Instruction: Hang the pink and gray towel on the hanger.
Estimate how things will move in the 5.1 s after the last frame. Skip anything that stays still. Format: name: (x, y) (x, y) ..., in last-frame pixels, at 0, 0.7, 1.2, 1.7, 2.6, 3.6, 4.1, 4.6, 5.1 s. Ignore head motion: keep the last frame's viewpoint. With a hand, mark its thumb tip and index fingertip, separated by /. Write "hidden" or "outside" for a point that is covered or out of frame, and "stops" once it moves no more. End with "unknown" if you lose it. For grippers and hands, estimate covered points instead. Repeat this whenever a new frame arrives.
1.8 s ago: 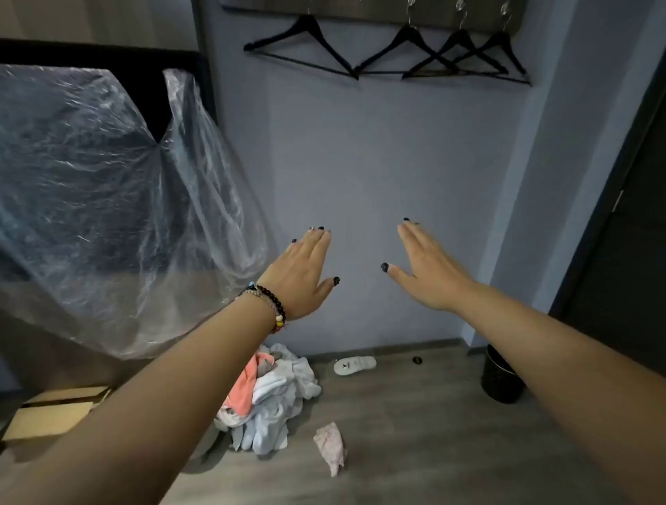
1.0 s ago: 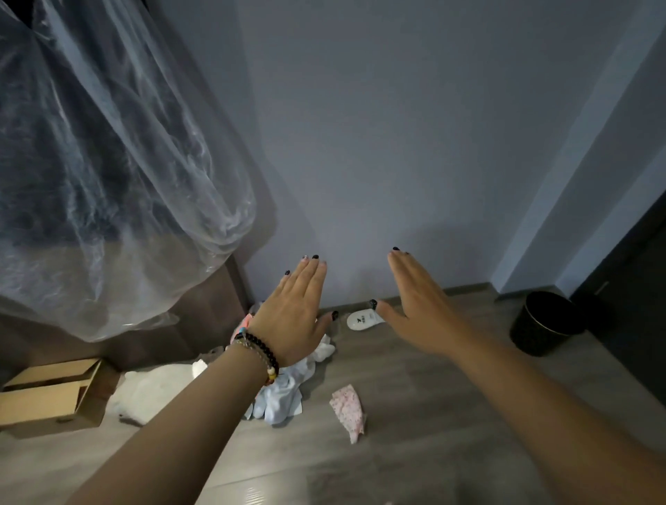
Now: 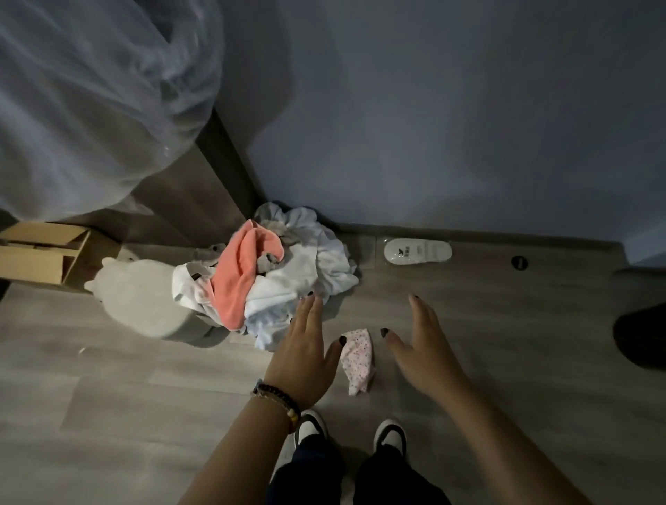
pink dotted towel: (357, 360) (358, 359) (363, 366) (333, 293) (238, 293) (271, 273) (262, 292) (265, 314) (166, 189)
gray textured towel: (267, 263) (267, 263) (267, 263) (267, 263) (267, 263) (277, 245) (249, 261) (244, 273) (262, 111)
left hand: (342, 334)/(318, 290) (349, 337)/(336, 331) (349, 350)/(344, 348) (331, 301)/(330, 301) (222, 289)/(226, 286) (254, 262)/(256, 264) (238, 272)/(238, 269) (223, 278)/(222, 270) outside/(57, 8)
right hand: (386, 328)/(410, 289) (360, 312)/(366, 297) (361, 322)/(366, 312) (336, 315)/(337, 280) (264, 258)/(254, 251) (293, 237)/(289, 241) (274, 254)/(270, 255) (254, 265)/(241, 257) outside

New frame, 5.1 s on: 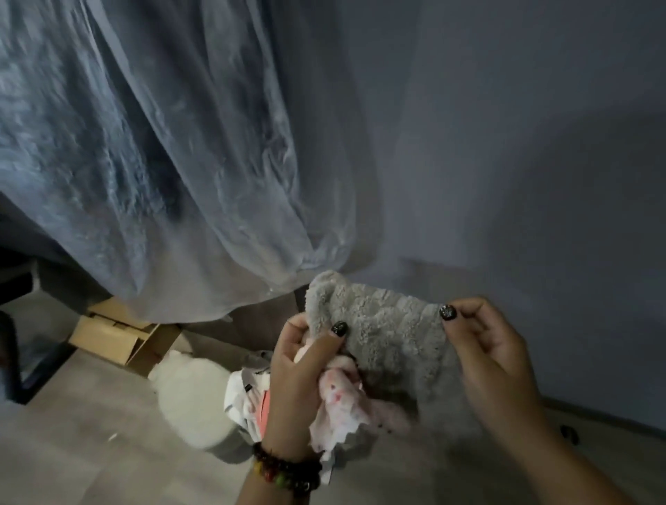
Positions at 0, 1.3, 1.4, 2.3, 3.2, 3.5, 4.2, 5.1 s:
pink dotted towel: (341, 408) hidden outside hidden outside outside outside hidden
gray textured towel: (401, 349) outside outside hidden outside outside outside outside

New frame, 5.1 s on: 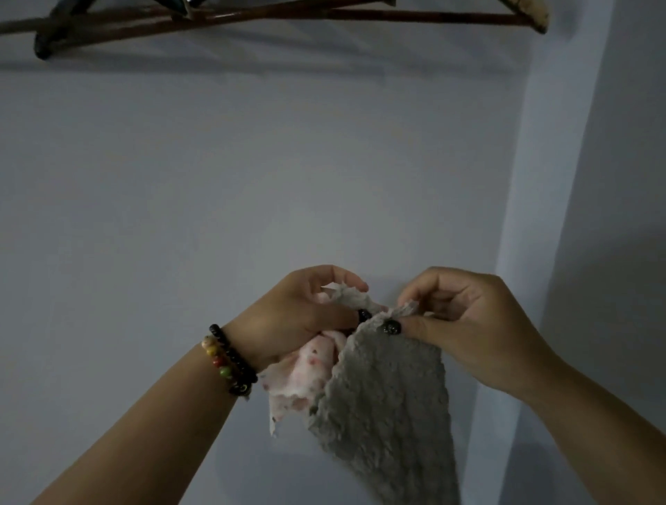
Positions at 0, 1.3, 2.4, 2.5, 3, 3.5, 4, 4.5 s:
pink dotted towel: (302, 375) (276, 380) (328, 442) (357, 435) (353, 284) (319, 217) (365, 234) (326, 157)
gray textured towel: (390, 406) (337, 401) (426, 334) (442, 332) (477, 304) (446, 234) (471, 263) (421, 189)
left hand: (365, 323)/(364, 298) (324, 297)/(330, 306) (410, 374)/(420, 310) (439, 372)/(454, 295) (427, 204)/(387, 209) (374, 126)/(369, 115) (382, 112)/(391, 124) (342, 41)/(339, 34)
right hand: (389, 327)/(398, 315) (337, 308)/(341, 303) (430, 240)/(427, 232) (443, 235)/(441, 228) (531, 165)/(531, 163) (504, 86)/(504, 95) (510, 70)/(511, 91) (438, 33)/(451, 46)

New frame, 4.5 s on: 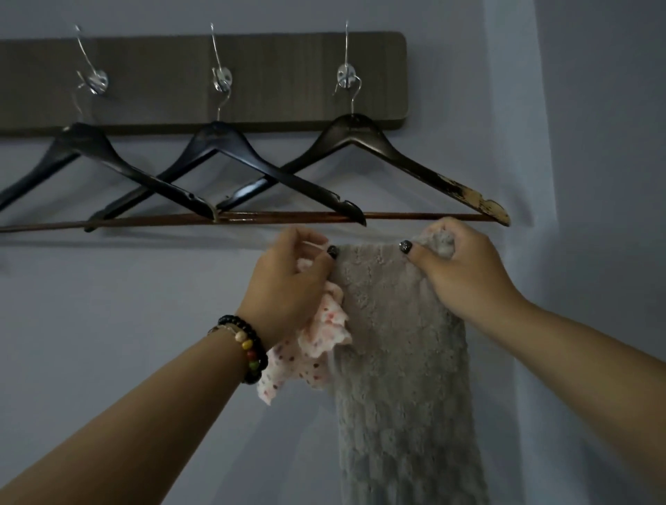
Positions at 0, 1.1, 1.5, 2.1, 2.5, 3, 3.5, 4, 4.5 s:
pink dotted towel: (310, 338) (251, 249) (193, 277) (169, 287) (155, 285) (147, 284) (228, 298) (236, 320) (356, 341)
gray textured towel: (404, 375) (434, 279) (460, 244) (450, 229) (465, 235) (464, 214) (461, 278) (427, 295) (426, 315)
black wooden hanger with chipped ends: (354, 135) (341, 139) (358, 133) (353, 128) (359, 123) (359, 111) (341, 133) (338, 130) (338, 144)
black wooden hanger: (219, 142) (197, 126) (190, 142) (181, 138) (177, 133) (176, 134) (225, 144) stops
black wooden hanger: (80, 144) (80, 144) (80, 156) (67, 152) (63, 151) (47, 149) (56, 152) stops
left hand: (327, 246)/(325, 240) (295, 217)/(314, 181) (251, 259)/(275, 230) (218, 255)/(245, 233) (216, 248)/(229, 227) (206, 237)/(210, 216) (252, 251)/(218, 225) (272, 222)/(280, 231) (383, 248)/(393, 253)
right hand: (407, 241)/(419, 250) (386, 173)/(399, 185) (409, 157)/(423, 164) (406, 152)/(415, 160) (406, 146)/(413, 149) (406, 140)/(413, 142) (404, 159)/(418, 170) (392, 166)/(404, 171) (407, 164)/(446, 173)

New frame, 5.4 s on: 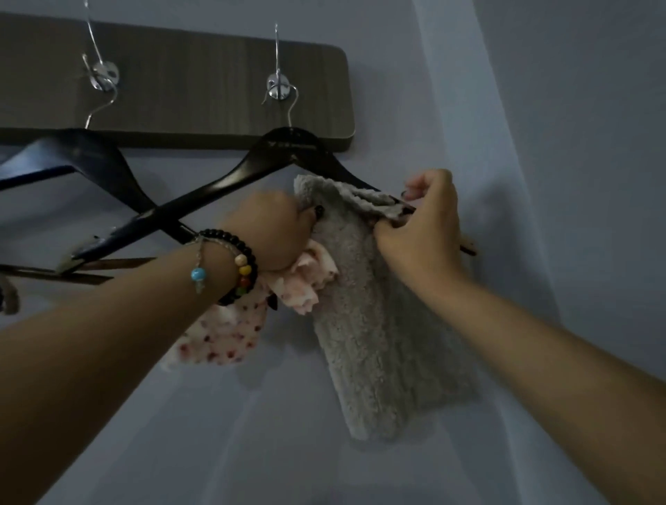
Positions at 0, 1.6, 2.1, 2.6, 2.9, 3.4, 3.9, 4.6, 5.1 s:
pink dotted towel: (255, 307) (271, 300) (255, 294) (252, 289) (241, 303) (241, 320) (256, 419) outside hidden
gray textured towel: (380, 318) (431, 289) (397, 281) (418, 283) (409, 294) (391, 297) (371, 328) outside outside
black wooden hanger with chipped ends: (291, 152) (291, 152) (291, 152) (285, 140) (278, 143) (261, 151) (261, 151) (261, 151) hidden
left hand: (318, 201)/(291, 234) (347, 209)/(330, 230) (319, 209)/(324, 216) (340, 227)/(352, 220) (356, 242)/(343, 239) (339, 260)/(344, 230) (318, 274)/(317, 249) outside unknown
right hand: (384, 217)/(407, 189) (476, 252)/(489, 279) (434, 259)/(415, 270) (438, 205)/(447, 215) (444, 237)/(449, 237) (463, 242)/(475, 230) (381, 267)/(379, 229) outside unknown

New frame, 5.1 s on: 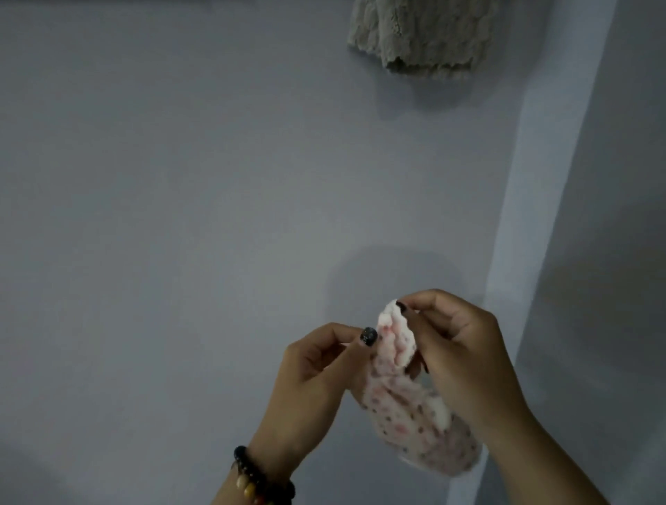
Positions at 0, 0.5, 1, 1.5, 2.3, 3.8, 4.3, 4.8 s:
pink dotted towel: (411, 401) outside outside outside outside outside outside outside
left hand: (375, 330)/(379, 353) outside outside outside outside outside outside outside
right hand: (397, 307)/(389, 318) outside outside outside outside outside outside outside

